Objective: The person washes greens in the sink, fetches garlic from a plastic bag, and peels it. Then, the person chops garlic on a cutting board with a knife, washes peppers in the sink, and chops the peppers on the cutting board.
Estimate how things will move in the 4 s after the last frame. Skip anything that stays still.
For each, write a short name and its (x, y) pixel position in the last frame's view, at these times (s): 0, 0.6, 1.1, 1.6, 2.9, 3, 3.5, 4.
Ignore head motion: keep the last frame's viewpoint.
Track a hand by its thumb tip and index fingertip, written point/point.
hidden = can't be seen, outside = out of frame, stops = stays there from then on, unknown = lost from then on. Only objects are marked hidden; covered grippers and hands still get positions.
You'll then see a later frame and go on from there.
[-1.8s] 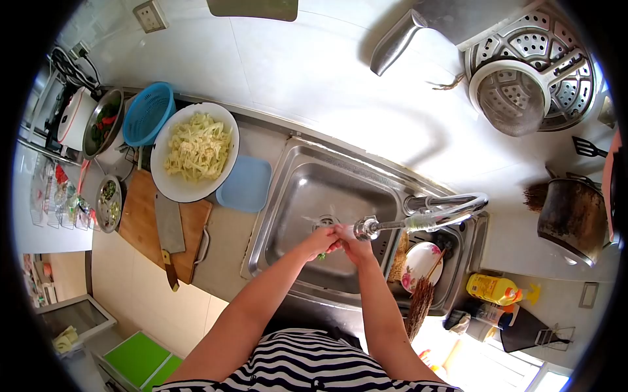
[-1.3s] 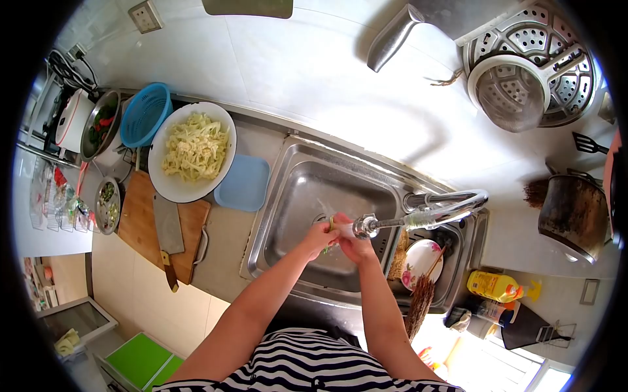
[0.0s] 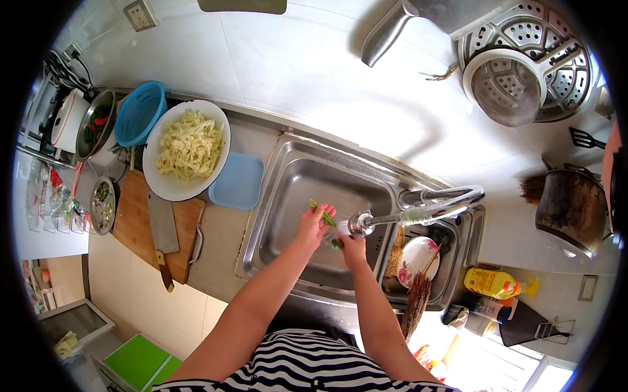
bunch of green scallions: (325, 217) (324, 214) (333, 225) (336, 232) (347, 227) (345, 233) (335, 240) (324, 261)
left hand: (322, 204)/(325, 206) (323, 211)/(332, 210) (321, 212)/(335, 212) (328, 218)/(340, 220) (338, 210)/(351, 213) (338, 212)/(350, 218) (323, 216)/(342, 226) (286, 250)/(301, 237)
right hand: (333, 235)/(334, 234) (323, 232)/(329, 214) (336, 227)/(332, 215) (338, 232)/(347, 220) (424, 231)/(435, 224) (429, 222)/(441, 207) (376, 244)/(380, 231) (326, 245)/(318, 235)

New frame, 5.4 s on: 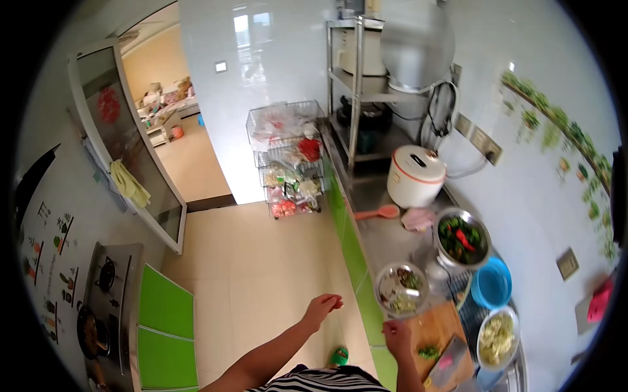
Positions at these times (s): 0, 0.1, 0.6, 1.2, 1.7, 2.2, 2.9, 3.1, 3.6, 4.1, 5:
left hand: (335, 298)/(341, 298) (320, 283)/(326, 283) (259, 218)/(265, 220) (260, 160)/(264, 161) (270, 130)/(272, 129) (271, 135)/(272, 133) (269, 132)/(270, 132) (268, 131)/(270, 130) (269, 123)/(271, 119) (267, 129)/(269, 127) (268, 130)/(270, 129)
right hand: (385, 326)/(385, 325) (366, 308)/(368, 308) (317, 216)/(318, 217) (309, 154)/(310, 152) (293, 122)/(295, 118) (293, 123)/(297, 120) (280, 136)/(280, 136) (278, 132)/(278, 131) (274, 125)/(275, 125) (279, 137)/(280, 138) (278, 136)/(278, 137)

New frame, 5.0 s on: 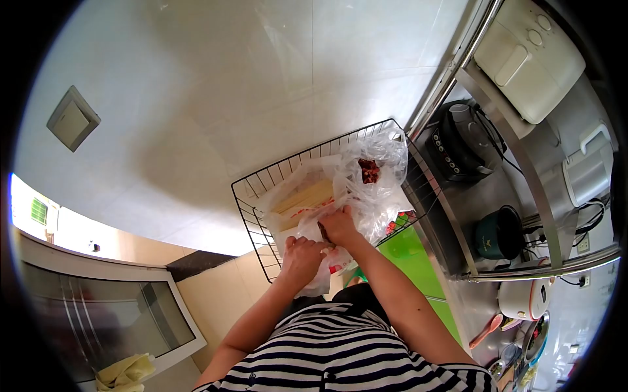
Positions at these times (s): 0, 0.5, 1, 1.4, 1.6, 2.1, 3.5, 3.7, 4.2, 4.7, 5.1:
clear plastic garlic bag: (326, 233) (326, 241) (325, 240) (323, 237) (324, 235) (325, 235) (330, 235) (327, 236) (326, 236) (343, 226) (343, 226)
garlic cloves: hidden (320, 231) (308, 233) (302, 232) (303, 232) (307, 232) (315, 234) (309, 238) (308, 240) (325, 240) (327, 239)
left hand: (323, 257)/(324, 249) (320, 229)/(322, 224) (312, 230)/(312, 226) (310, 232)/(309, 226) unknown
right hand: (326, 226)/(324, 227) (331, 237)/(327, 225) (325, 233)/(324, 231) (329, 235)/(330, 234) (327, 233)/(328, 230) (329, 240)/(325, 229) (333, 222)/(328, 220) (329, 231)/(328, 230) (328, 229)/(328, 227) (333, 230)/(334, 225) (344, 236)/(344, 223)

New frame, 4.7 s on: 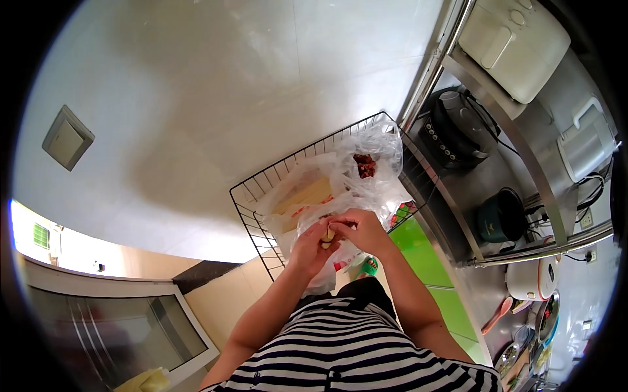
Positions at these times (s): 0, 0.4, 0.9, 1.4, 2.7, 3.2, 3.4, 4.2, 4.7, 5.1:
garlic cloves: (327, 237) (330, 236) (449, 322) outside (525, 371) stops
left hand: (323, 223)/(333, 219) (323, 225)/(335, 221) (445, 304)/(452, 302) outside (520, 375)/(524, 371) (516, 380)/(520, 376) (519, 381)/(523, 377) (519, 379)/(520, 378) stops
right hand: (334, 227)/(335, 222) (346, 231)/(344, 219) (444, 328)/(454, 317) outside (508, 391)/(514, 383) outside/(522, 391) outside stops

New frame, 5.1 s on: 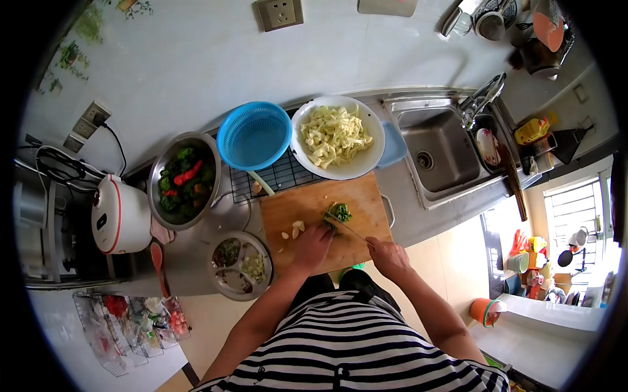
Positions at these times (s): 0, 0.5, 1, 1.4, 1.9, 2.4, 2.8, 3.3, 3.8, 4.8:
cleaver with wooden handle: (347, 228) (343, 224) (353, 230) (362, 223) (348, 240) (362, 231) (352, 239) (347, 239) (347, 252) (360, 228)
left hand: (330, 239)/(332, 232) (326, 240)/(329, 235) (330, 241)/(327, 235) (330, 234)/(328, 225) (331, 240)/(331, 236) (322, 224)/(324, 215) (324, 239)/(324, 233) (320, 244)/(321, 239) (319, 249)/(319, 245) (297, 231)/(293, 227)
right hand: (369, 247)/(370, 240) (364, 246)/(363, 241) (376, 253)/(375, 248) (379, 246)/(380, 244) (372, 261)/(371, 256) (380, 259)/(381, 257) (372, 261)/(373, 258) (370, 255)/(368, 250) (371, 268)/(370, 263) (378, 249)/(379, 250)

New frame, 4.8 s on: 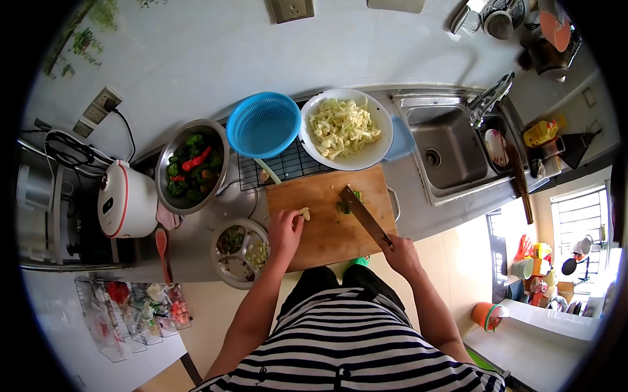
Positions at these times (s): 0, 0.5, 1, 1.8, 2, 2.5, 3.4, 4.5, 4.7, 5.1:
cleaver with wooden handle: (364, 216) (355, 227) (354, 235) (351, 232) (347, 238) (344, 232) (349, 235) (353, 226) (347, 238) (342, 237)
garlic cloves: (302, 214) (314, 215) (319, 220) (319, 219) (319, 219) (318, 218) (321, 220) stops
left hand: (302, 220)/(298, 215) (321, 217)/(323, 211) (331, 230)/(336, 224) (331, 232)/(335, 225) (332, 231)/(337, 225) (329, 229)/(333, 223) (329, 231)/(334, 225) stops
right hand: (383, 242)/(384, 242) (377, 250)/(379, 250) (377, 258)/(377, 253) (376, 257)/(372, 252) (373, 259)/(371, 254) (371, 253)/(368, 247) (375, 257)/(373, 253) (376, 252)/(376, 252) (373, 260)/(371, 252) (365, 250)/(362, 243)

